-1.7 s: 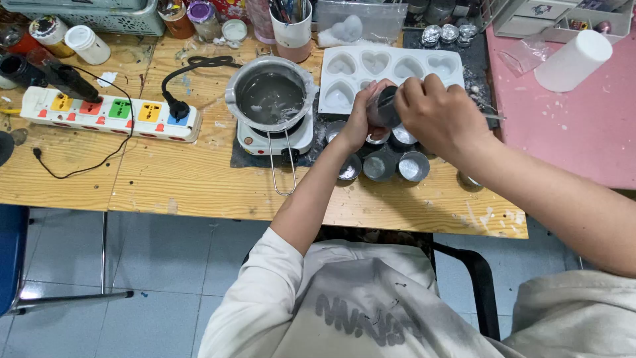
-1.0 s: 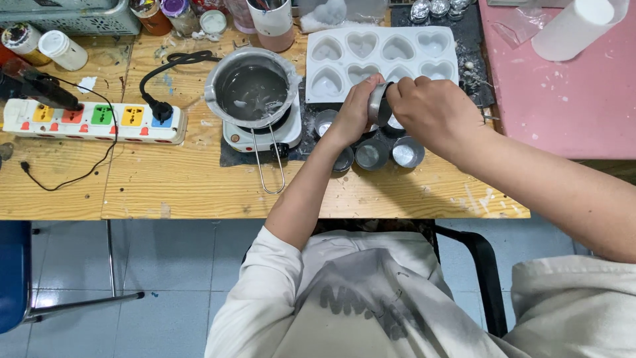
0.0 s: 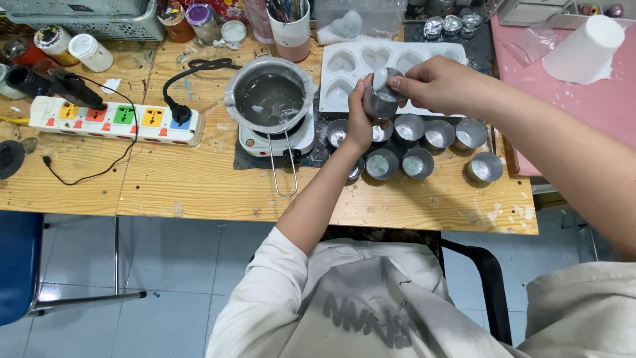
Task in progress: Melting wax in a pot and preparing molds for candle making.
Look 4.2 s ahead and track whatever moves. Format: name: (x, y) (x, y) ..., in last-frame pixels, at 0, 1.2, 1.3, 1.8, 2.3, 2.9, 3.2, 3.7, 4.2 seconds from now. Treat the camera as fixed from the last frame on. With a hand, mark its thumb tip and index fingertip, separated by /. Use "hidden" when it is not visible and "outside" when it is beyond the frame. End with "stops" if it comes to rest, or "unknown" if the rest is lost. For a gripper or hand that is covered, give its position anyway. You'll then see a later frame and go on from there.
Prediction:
metal spoon: (394, 79) (328, 89) (314, 82) (353, 55) (426, 89) (480, 126) (486, 143) (453, 153) (421, 170)
small metal cup mold: (383, 95) (388, 107) (387, 107) (378, 100) (393, 105) (448, 137) (463, 161) (453, 175) (453, 175)
left hand: (357, 80)/(387, 77) (369, 88)/(386, 95) (369, 86)/(387, 96) (357, 80)/(388, 93) (373, 91)/(403, 89) (439, 156)/(450, 120) (443, 163)/(452, 116) (445, 157)/(451, 119) (385, 171)/(383, 157)
right hand: (392, 85)/(404, 101) (348, 84)/(351, 69) (336, 78)/(337, 63) (375, 59)/(379, 45) (442, 95)/(447, 85) (476, 137)/(481, 132) (483, 160)/(487, 156) (469, 164)/(467, 154) (495, 194)/(465, 183)

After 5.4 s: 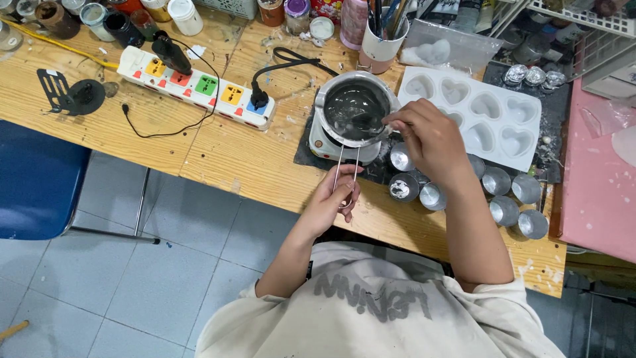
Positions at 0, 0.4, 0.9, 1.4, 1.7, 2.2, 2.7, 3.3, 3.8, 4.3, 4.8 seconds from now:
metal spoon: (378, 123) (367, 127) (370, 97) (366, 106) (365, 104) (367, 126) (383, 97) (348, 98) (360, 132) (373, 98) (381, 110)
left hand: (350, 183)/(359, 171) (354, 186)/(360, 171) (346, 181)/(351, 171) (338, 175)/(345, 169) (321, 170)/(326, 168) (327, 168)/(330, 167) (325, 171)/(313, 146) (315, 159)/(311, 133) (317, 159)/(309, 136) (321, 165)/(311, 143) (324, 168)/(312, 144)
right hand: (393, 123)/(387, 121) (383, 125)/(377, 123) (388, 105)/(385, 99) (384, 108)/(377, 103) (399, 108)/(381, 105) (375, 116)/(378, 120) (393, 83)/(398, 84) (345, 83)/(341, 80) (372, 130)/(364, 126) (404, 102)/(392, 96) (396, 122)/(403, 115)

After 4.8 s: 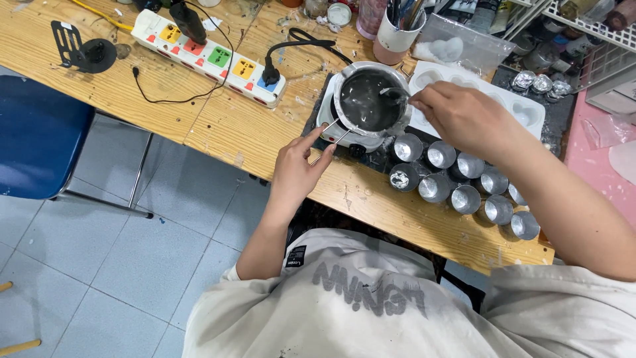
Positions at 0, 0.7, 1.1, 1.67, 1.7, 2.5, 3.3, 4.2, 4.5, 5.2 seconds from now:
steel melting pot with wire handle: (372, 99) (369, 100) (367, 98) (363, 100) (363, 100) (360, 93) (365, 98) (367, 98) (367, 100) (359, 98)
metal spoon: (399, 96) (385, 114) (396, 92) (341, 84) (342, 87) hidden (386, 99) (395, 108) (395, 97) (383, 77)
left hand: (334, 150)/(325, 125) (338, 153)/(324, 130) (311, 128)/(306, 107) (303, 113)/(307, 93) (303, 113)/(307, 94) (299, 114)/(304, 93) (330, 157)/(320, 141) (370, 176)/(366, 162) (370, 177)/(366, 163) (367, 173)/(356, 169)
right hand: (413, 110)/(421, 104) (399, 109)/(396, 114) (407, 87)/(414, 89) (347, 72)/(343, 67) (345, 76)/(340, 71) (357, 128)/(339, 127) (408, 82)/(399, 92) (425, 82)/(413, 94) (419, 79)/(407, 90) (399, 48)/(405, 59)

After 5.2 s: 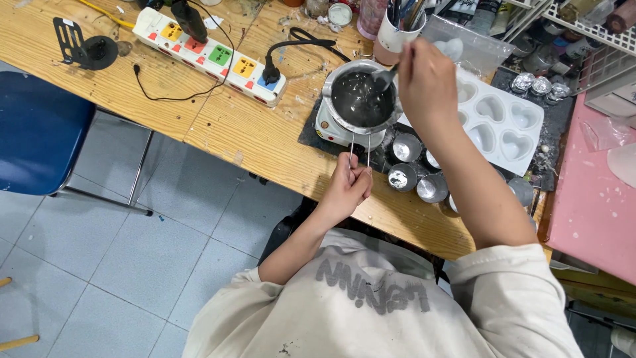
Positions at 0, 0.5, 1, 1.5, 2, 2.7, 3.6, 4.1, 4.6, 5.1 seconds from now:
metal spoon: (388, 76) (349, 84) (383, 74) (349, 81) (395, 90) (406, 91) (430, 97) (418, 97) (401, 105) (403, 107)
right hand: (404, 46)/(410, 57) (350, 54)/(358, 59) (391, 28)/(401, 42) (353, 53)/(357, 53) (406, 88)/(405, 82) (442, 78)/(438, 89) (475, 100)/(464, 107) (470, 91)/(454, 99) (425, 85)/(413, 98) (432, 85)/(421, 97)

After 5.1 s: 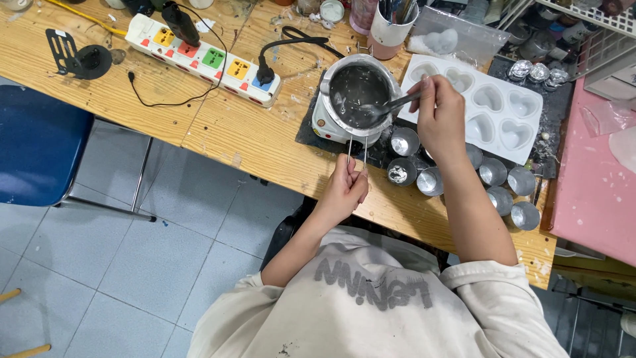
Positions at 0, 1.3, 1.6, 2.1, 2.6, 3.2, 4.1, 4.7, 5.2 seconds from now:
metal spoon: (394, 103) (396, 96) (401, 104) (396, 108) (398, 113) (394, 109) (405, 113) (401, 111) (408, 108)
right hand: (421, 79)/(411, 93) (422, 84)/(411, 92) (430, 90)/(417, 99) (423, 98)/(410, 103) (429, 99)/(414, 106) (422, 103)/(409, 105) (434, 104)/(420, 109) (431, 110)/(420, 109) (435, 105)/(426, 107)

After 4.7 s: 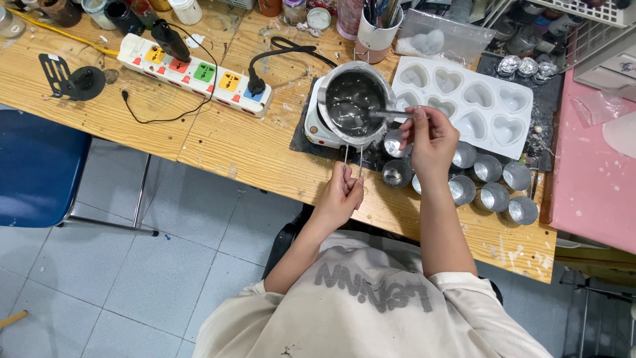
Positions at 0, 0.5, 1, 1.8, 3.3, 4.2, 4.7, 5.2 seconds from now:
metal spoon: (388, 113) (394, 111) (385, 117) (369, 99) (392, 87) (381, 103) (383, 112) (392, 103)
left hand: (363, 181)/(352, 180) (362, 181)/(349, 180) (358, 180)/(344, 179) (362, 170)/(350, 171) (351, 171)/(343, 169) (352, 172)/(345, 171) stops
right hand: (417, 111)/(407, 111) (419, 106)/(412, 109) (407, 106)/(400, 111) (376, 57)/(384, 67) (419, 77)/(410, 81) (403, 94)/(395, 95) (407, 105)/(401, 106) (409, 103)/(407, 101)

